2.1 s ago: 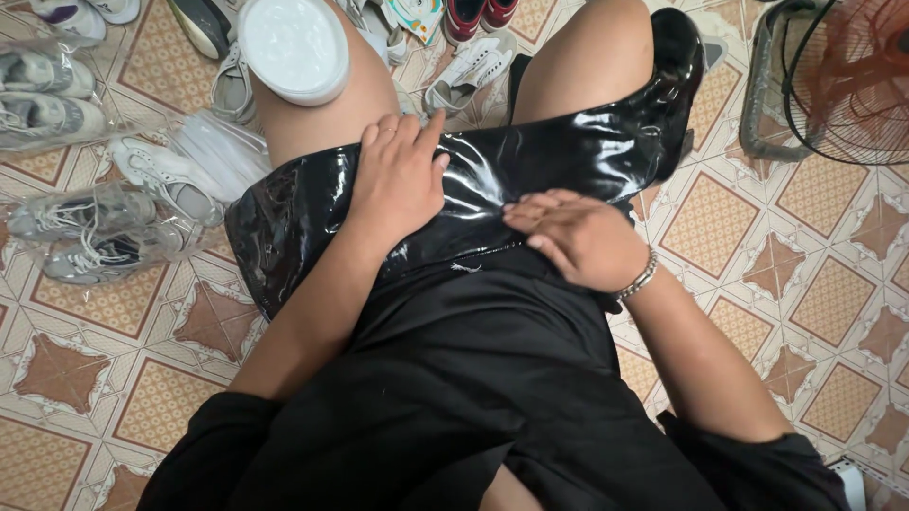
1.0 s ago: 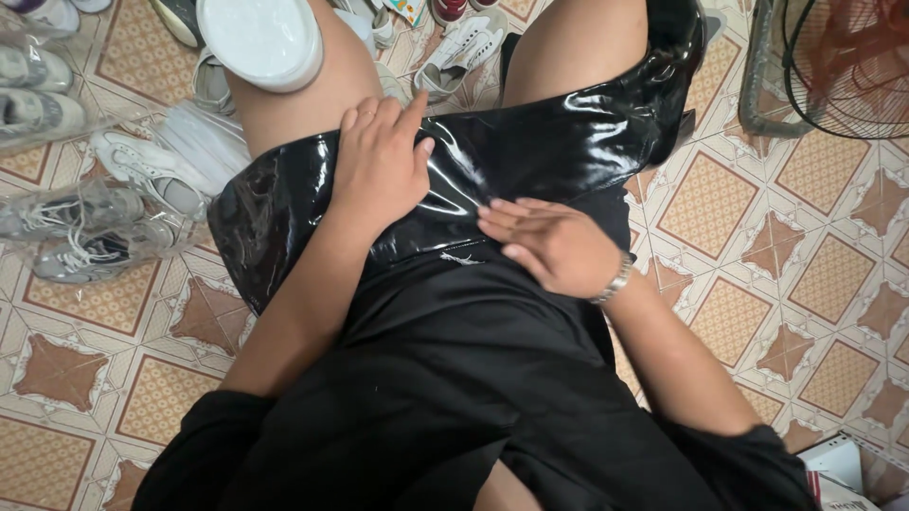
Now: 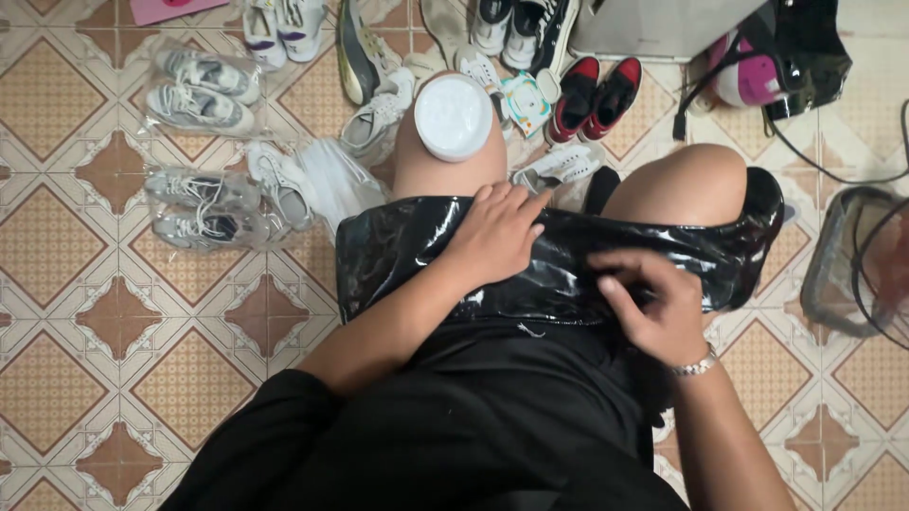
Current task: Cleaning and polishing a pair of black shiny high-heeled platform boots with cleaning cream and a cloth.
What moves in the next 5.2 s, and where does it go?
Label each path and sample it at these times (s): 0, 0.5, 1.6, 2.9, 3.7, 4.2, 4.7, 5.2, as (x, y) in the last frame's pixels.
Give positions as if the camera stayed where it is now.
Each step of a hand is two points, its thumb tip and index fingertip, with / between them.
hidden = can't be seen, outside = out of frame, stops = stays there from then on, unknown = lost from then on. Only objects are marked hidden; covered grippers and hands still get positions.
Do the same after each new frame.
black shiny high-heeled boot: (561, 263) (587, 264) (560, 264) (557, 260) (560, 266) (553, 272) (554, 264) (553, 262)
left hand: (539, 232)/(547, 189) (524, 231)/(535, 212) (531, 221)/(554, 188) (532, 229)/(561, 198) (525, 231)/(560, 190) (520, 228)/(564, 181) (535, 212)/(554, 175) (531, 204)/(546, 170)
right hand: (605, 281)/(604, 260) (444, 186)/(460, 130) (568, 308)/(567, 289) (552, 320)/(544, 288) (540, 266)/(563, 219) (572, 290)/(587, 246) (565, 303)/(550, 266) (559, 318)/(537, 294)

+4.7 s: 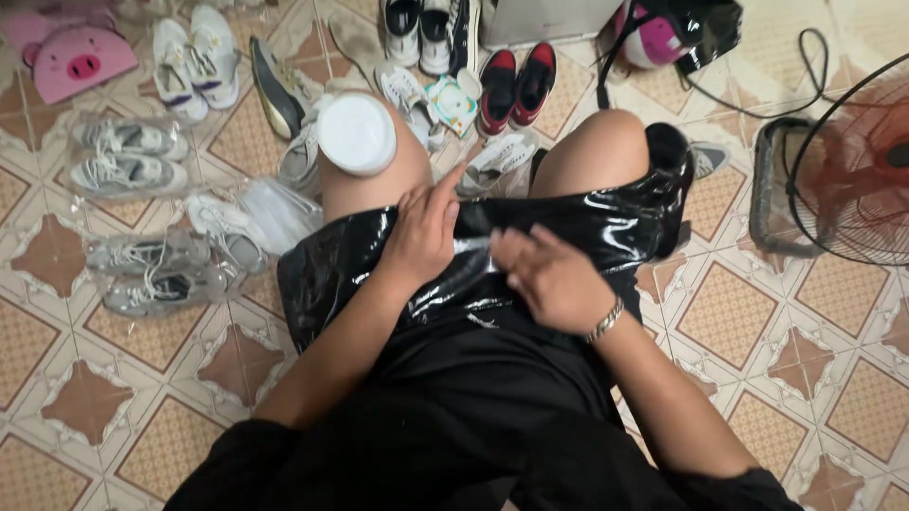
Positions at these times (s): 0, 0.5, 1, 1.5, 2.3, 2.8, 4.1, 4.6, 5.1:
left hand: (453, 203)/(459, 162) (446, 196)/(451, 159) (448, 197)/(450, 161) (453, 197)/(453, 161) (449, 196)/(449, 158) (449, 197)/(448, 159) (453, 203)/(458, 166) (451, 199)/(456, 164) (417, 188)/(432, 152)
right hand: (508, 283)/(486, 250) (505, 299)/(479, 282) (500, 310)/(479, 292) (516, 309)/(497, 299) (457, 282)/(455, 234) (452, 265)/(454, 213) (538, 250)/(549, 215) (504, 321)/(496, 298) (445, 291)/(439, 237)

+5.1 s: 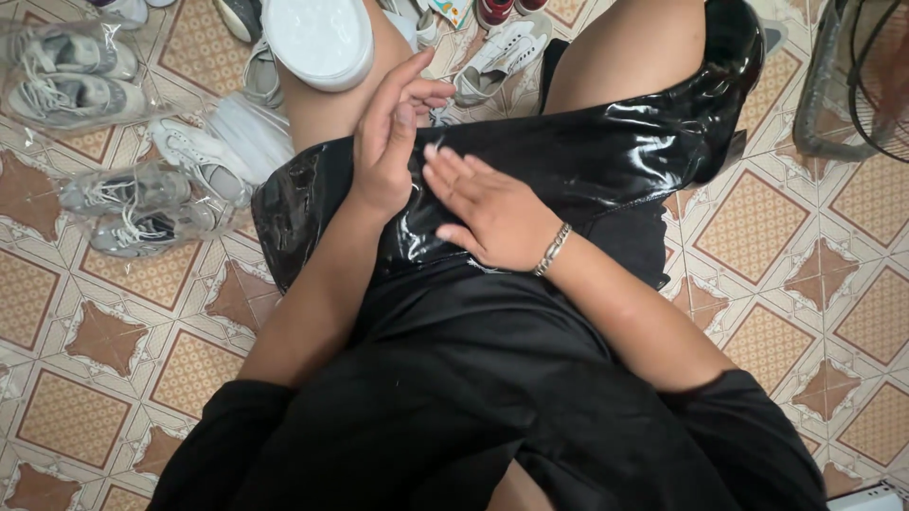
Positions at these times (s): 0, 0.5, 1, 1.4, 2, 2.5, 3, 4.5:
black shiny high-heeled boot: (504, 168) (493, 175) (497, 178) (501, 170) (497, 178) (500, 189) (470, 195) (456, 164)
left hand: (404, 104)/(423, 51) (412, 105)/(430, 61) (420, 107)/(438, 66) (419, 109)/(434, 65) (412, 106)/(427, 63) (444, 129)/(452, 100) (402, 190)/(410, 171) (250, 173)/(215, 170)
right hand: (444, 229)/(435, 165) (541, 259)/(522, 221) (543, 260)/(522, 229) (471, 249)/(463, 191) (500, 217)/(496, 158) (630, 114)/(648, 71) (336, 115)/(298, 41) (375, 221)/(341, 161)

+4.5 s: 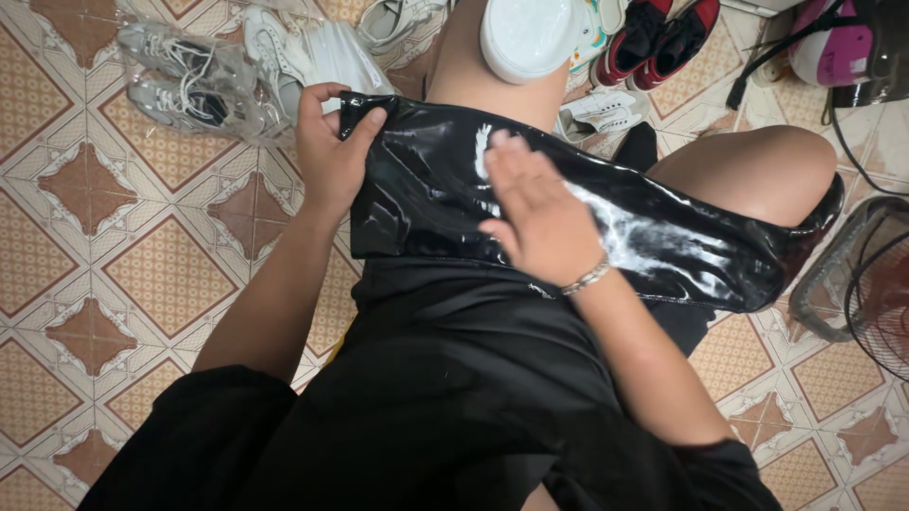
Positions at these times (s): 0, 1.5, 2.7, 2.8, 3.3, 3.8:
right hand: (480, 226)/(485, 159) (520, 215)/(525, 151) (489, 274)/(466, 234) (500, 293)/(473, 257) (492, 280)/(468, 249) (463, 248)/(445, 199)

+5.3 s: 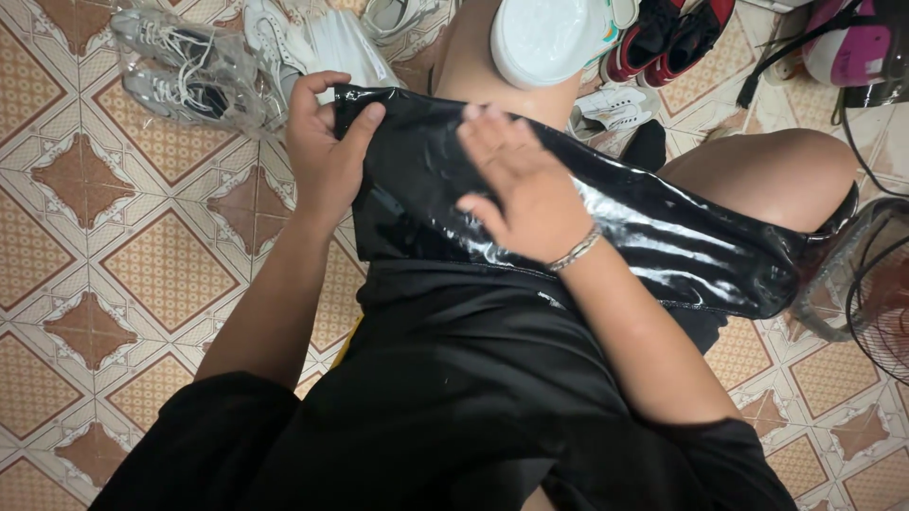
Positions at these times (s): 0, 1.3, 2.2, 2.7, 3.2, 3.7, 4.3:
black shiny high-heeled boot: (582, 213) (599, 225) (594, 214) (587, 218) (583, 220) (592, 223) (578, 217)
left hand: (376, 110)/(345, 78) (386, 109)/(356, 76) (366, 104)/(347, 70) (355, 108)/(333, 81) (350, 104)/(359, 127) (344, 97)/(364, 115) (343, 98)/(367, 115)
right hand: (459, 199)/(467, 126) (495, 196)/(512, 142) (510, 219)/(506, 165) (482, 228)/(479, 197) (507, 107)/(563, 36) (465, 183)/(474, 148) (406, 207)/(408, 127)

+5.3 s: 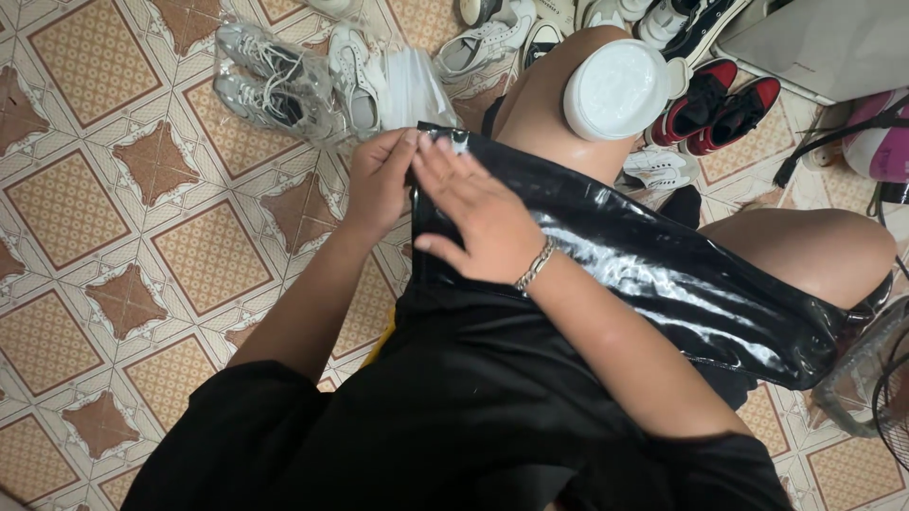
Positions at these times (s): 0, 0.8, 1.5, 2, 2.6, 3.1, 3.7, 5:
left hand: (410, 135)/(426, 157) (416, 129)/(434, 141) (426, 128)/(432, 136) (425, 128)/(432, 134) (423, 126)/(431, 133) (425, 130)/(432, 131) (430, 135)/(436, 137) (419, 133)/(426, 137)
right hand: (421, 234)/(423, 150) (467, 283)/(449, 251) (444, 276)/(435, 235) (437, 283)/(430, 245) (451, 252)/(466, 171) (496, 229)/(505, 171) (524, 291)/(510, 246) (530, 233)/(540, 174)

